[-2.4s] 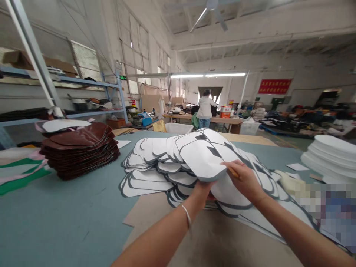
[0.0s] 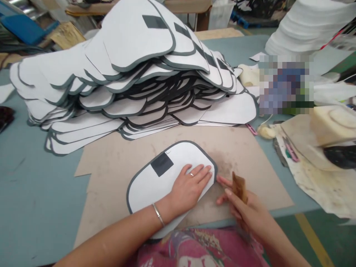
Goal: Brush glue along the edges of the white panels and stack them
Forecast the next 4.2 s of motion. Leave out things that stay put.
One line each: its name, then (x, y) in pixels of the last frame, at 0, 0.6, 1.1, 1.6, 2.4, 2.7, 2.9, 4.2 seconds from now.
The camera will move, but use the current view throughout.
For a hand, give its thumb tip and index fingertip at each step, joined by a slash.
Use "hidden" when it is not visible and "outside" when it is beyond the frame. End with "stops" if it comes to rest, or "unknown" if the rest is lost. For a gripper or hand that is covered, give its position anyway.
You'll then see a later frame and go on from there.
flat wooden tool with gray band: (245, 204) (239, 195) (307, 142) (290, 145) (250, 220) (248, 206) (248, 202) (233, 171)
left hand: (205, 185)/(212, 176) (205, 185)/(214, 178) (204, 184)/(212, 179) (201, 181)/(212, 172) (202, 200)/(212, 187) (203, 199)/(211, 188) (203, 196)/(210, 185) (194, 181)/(201, 176)
right hand: (224, 190)/(218, 178) (237, 192)/(229, 172) (288, 139)/(278, 134) (274, 144)/(267, 135) (235, 210)/(220, 191) (235, 205)/(217, 187) (236, 202)/(217, 187) (219, 174)/(207, 165)

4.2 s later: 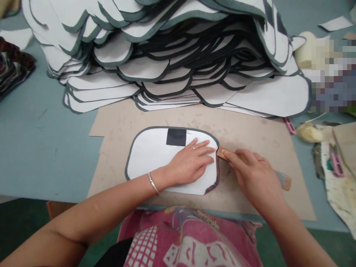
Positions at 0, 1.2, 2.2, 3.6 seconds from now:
flat wooden tool with gray band: (254, 168) (255, 214) (254, 197) (230, 142)
left hand: (205, 166)/(214, 164) (206, 193)/(215, 187) (204, 188)/(214, 183) (198, 176)/(208, 171)
right hand: (235, 166)/(223, 153) (240, 204)/(225, 183) (237, 196)/(225, 178) (213, 145)/(201, 138)

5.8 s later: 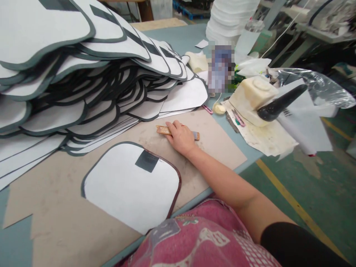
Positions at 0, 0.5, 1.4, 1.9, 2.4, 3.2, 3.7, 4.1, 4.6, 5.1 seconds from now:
white panel with dark edging and brown leather back: (132, 185) (132, 185) (135, 184) (138, 184) (139, 185) (146, 196) (145, 195) (145, 194) (143, 194) (138, 194)
flat wooden tool with gray band: (178, 133) (196, 169) (192, 169) (197, 168) (194, 170) (196, 173) (185, 157) (195, 175) (188, 151) (202, 173)
right hand: (168, 136)/(167, 125) (184, 175)/(180, 157) (186, 175)/(180, 157) (191, 171)/(184, 157) (188, 173)/(184, 155) (186, 178)/(170, 173) (175, 161)/(163, 156) (185, 175)/(172, 167) (179, 157)/(169, 153) (193, 177)/(179, 168)

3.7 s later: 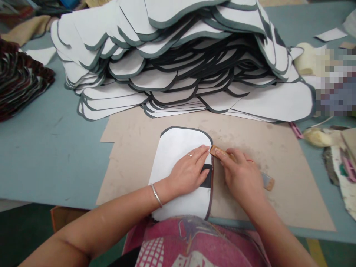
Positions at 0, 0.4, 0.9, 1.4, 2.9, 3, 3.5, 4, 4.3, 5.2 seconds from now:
white panel with dark edging and brown leather back: (181, 175) (181, 174) (180, 173) (178, 170) (173, 175) (173, 175) (169, 182) (169, 181) (169, 182) (174, 181)
flat wooden tool with gray band: (243, 167) (249, 194) (250, 164) (258, 198) (257, 198) (255, 190) (255, 203) (248, 180) (240, 165) (254, 164)
left hand: (208, 171)/(210, 153) (207, 167)/(215, 159) (208, 164)/(217, 152) (211, 180)/(222, 174) (205, 184)/(216, 178) (204, 184)/(215, 179) (203, 197)/(211, 191) (201, 176)/(207, 172) (200, 173)/(207, 169) (205, 187)/(216, 184)
right hand: (227, 164)/(216, 151) (232, 185)/(221, 168) (234, 162)/(224, 152) (239, 193)/(229, 174) (239, 190)/(223, 173) (240, 187)/(224, 171) (239, 201)/(221, 183) (231, 179)/(216, 167) (225, 166)/(212, 155) (239, 171)/(222, 163)

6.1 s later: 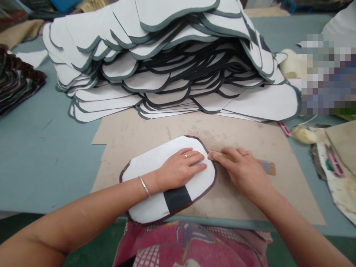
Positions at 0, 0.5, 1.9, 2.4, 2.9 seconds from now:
white panel with dark edging and brown leather back: (168, 179) (170, 180) hidden (12, 169) (8, 170)
flat wooden tool with gray band: (242, 162) (241, 120) hidden hidden (233, 160)
left hand: (199, 171)/(207, 168) (199, 164)/(209, 160) outside (56, 163)/(46, 159) (50, 164)/(40, 164)
right hand: (226, 164)/(211, 155) (226, 114)/(223, 117) unknown

